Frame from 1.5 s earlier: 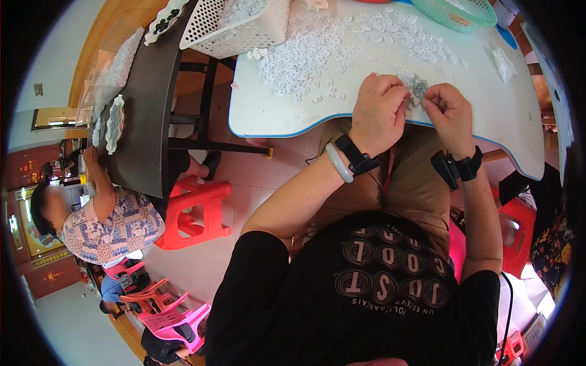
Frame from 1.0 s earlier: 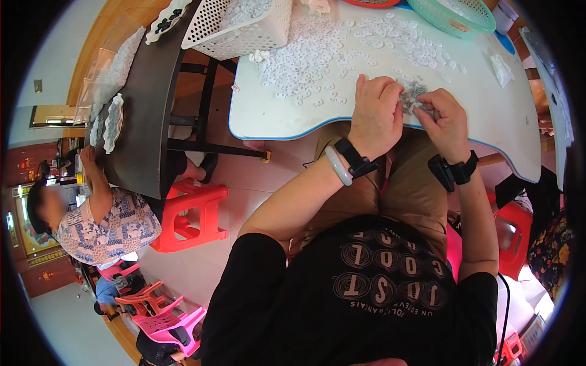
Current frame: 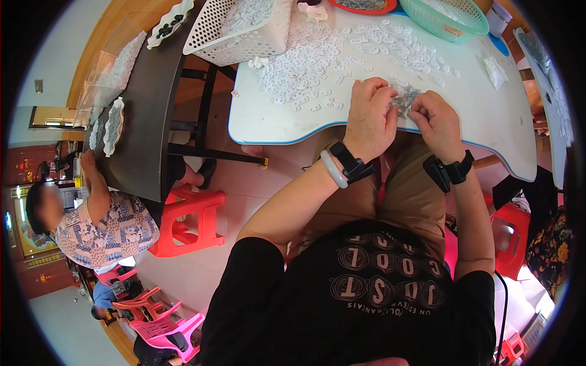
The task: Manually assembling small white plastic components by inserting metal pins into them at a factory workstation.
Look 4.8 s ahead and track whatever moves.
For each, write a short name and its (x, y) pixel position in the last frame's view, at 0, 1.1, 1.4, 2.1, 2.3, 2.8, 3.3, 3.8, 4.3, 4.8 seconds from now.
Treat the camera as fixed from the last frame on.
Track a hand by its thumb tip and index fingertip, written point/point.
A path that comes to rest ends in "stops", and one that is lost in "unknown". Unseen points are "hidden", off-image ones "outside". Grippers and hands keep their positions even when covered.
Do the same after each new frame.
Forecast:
left hand: (391, 109)/(394, 94) (412, 134)/(417, 115) (415, 134)/(415, 126) (447, 187)/(440, 181) (450, 192)/(444, 187) (451, 195)/(446, 191) (452, 199)/(449, 195) (451, 197)/(449, 194) (451, 191)/(448, 189) (406, 103)/(415, 112)
right hand: (415, 113)/(418, 110) (426, 116)/(426, 100) (421, 125)/(421, 106) (395, 93)/(393, 84) (394, 88)/(394, 80) (386, 96)/(385, 92) (400, 92)/(402, 86) (397, 93)/(398, 88) (401, 80)/(402, 79) (449, 123)/(443, 103)

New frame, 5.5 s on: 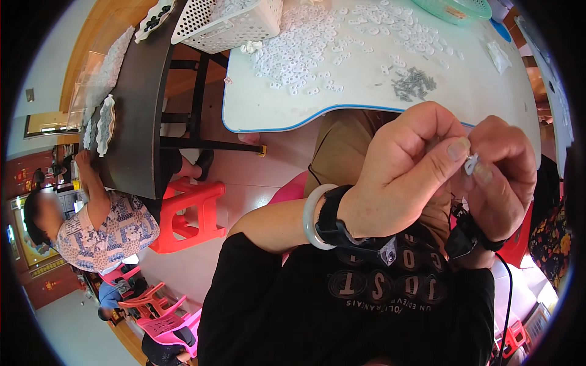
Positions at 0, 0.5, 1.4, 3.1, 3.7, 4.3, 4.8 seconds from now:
small white plastic clip: (471, 164) (475, 173) (471, 171) hidden (470, 149) (459, 166) (472, 124)
left hand: (459, 143)/(464, 144) (464, 160)/(463, 154) (466, 154)/(454, 164) (457, 151)/(445, 158) (460, 141)/(450, 150) (462, 150)/(447, 156) (458, 150)/(441, 160)
right hand: (480, 166)/(482, 135) (481, 178)/(491, 126) (475, 178)/(487, 133) (458, 163)/(471, 139) (467, 154)/(467, 139) (470, 159)/(465, 145) (459, 157)/(457, 145)

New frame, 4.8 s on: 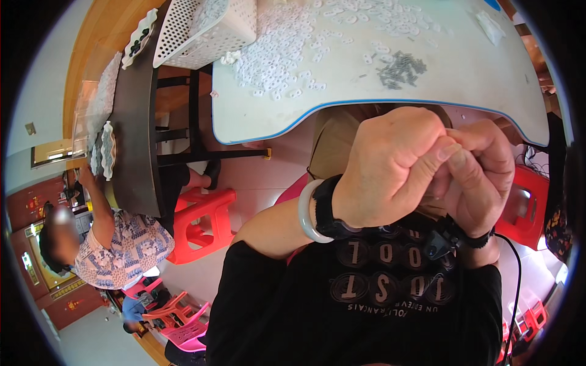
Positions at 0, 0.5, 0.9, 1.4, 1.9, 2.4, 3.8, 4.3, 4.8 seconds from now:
small white plastic clip: (471, 105) (476, 80) (483, 79) (490, 79) (495, 78) stops
left hand: (452, 142)/(434, 154) (383, 76)/(375, 77) (316, 77)/(307, 73) (331, 84)/(324, 81) (337, 86)/(331, 82) (340, 88)/(334, 83) (379, 77)/(378, 69) (395, 86)/(389, 79) (398, 87)/(393, 80)
right hand: (455, 150)/(451, 136) (483, 84)/(477, 78) (499, 79)/(499, 77) (485, 80)/(487, 75) (376, 78)/(376, 73) (373, 69)/(374, 68) (397, 65)/(390, 73) (400, 64)/(388, 67) (403, 72)/(393, 75)

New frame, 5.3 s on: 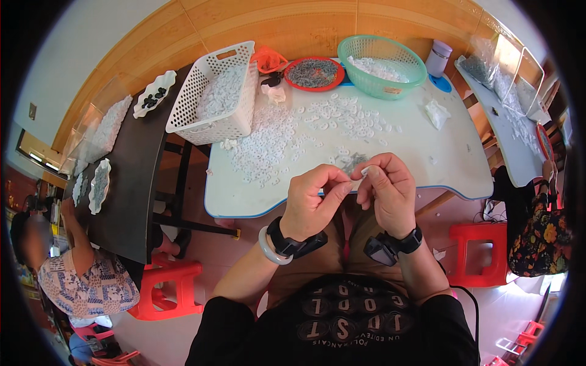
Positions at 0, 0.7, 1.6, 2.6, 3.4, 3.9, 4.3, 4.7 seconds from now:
small white plastic clip: (364, 171) (374, 178) (373, 196) (383, 230) (376, 237) (372, 228) hidden hidden
small metal pin: hidden (360, 189) (368, 194) (381, 223) hidden hidden hidden hidden
left hand: (348, 184)/(345, 181) (352, 191)/(346, 186) (358, 201)/(354, 192) (374, 209)/(377, 214) (377, 220)/(367, 227) (373, 213)/(370, 219) (375, 211)/(369, 219) (372, 211)/(372, 210)
right hand: (372, 167)/(367, 167) (375, 179)/(375, 174) (377, 200)/(378, 176) (390, 228)/(393, 192) (384, 231)/(387, 195) (382, 223)/(392, 201) (385, 219)/(393, 197) (377, 218)/(374, 215)

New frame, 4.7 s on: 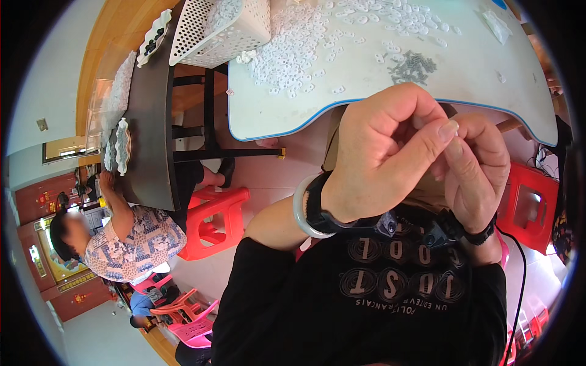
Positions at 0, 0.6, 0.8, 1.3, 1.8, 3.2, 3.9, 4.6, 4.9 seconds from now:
small white plastic clip: hidden hidden hidden (455, 161) (458, 159) (503, 88) stops
small white plastic clip: hidden hidden hidden hidden hidden hidden hidden (350, 50) (373, 59)
left hand: (450, 131)/(446, 128) (452, 137)/(438, 141) (452, 132)/(441, 137) (452, 153)/(455, 144) (445, 158)/(447, 141) (338, 68)/(337, 62) (335, 69)/(328, 66) (348, 56)/(349, 49) (372, 63)/(376, 53)
right hand: (453, 142)/(448, 137) (455, 147)/(449, 149) (455, 142)/(449, 144) (467, 139)/(447, 147) (466, 145)/(444, 149) (445, 61)/(448, 61) (391, 53)/(391, 47) (395, 42)/(398, 41) (401, 49)/(401, 50)

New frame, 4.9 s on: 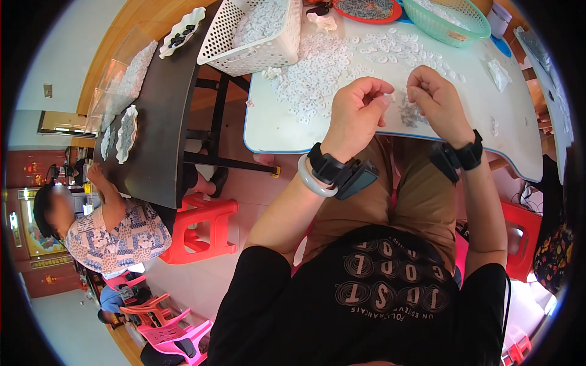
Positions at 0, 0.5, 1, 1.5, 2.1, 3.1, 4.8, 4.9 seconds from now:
small white plastic clip: (388, 97) (428, 125) (449, 163) (449, 164) (449, 166) (444, 163) hidden hidden
left hand: (387, 100)/(391, 92) (428, 126)/(435, 113) (443, 160)/(456, 147) (441, 167)/(449, 155) (438, 171)/(446, 162) (438, 170)/(444, 165) (447, 166)/(438, 177) (446, 164)/(438, 176)
right hand: (412, 91)/(412, 92) (441, 135)/(436, 124) (464, 171)/(465, 142) (464, 176)/(465, 148) (464, 171)/(466, 147) (453, 168)/(462, 153) stops

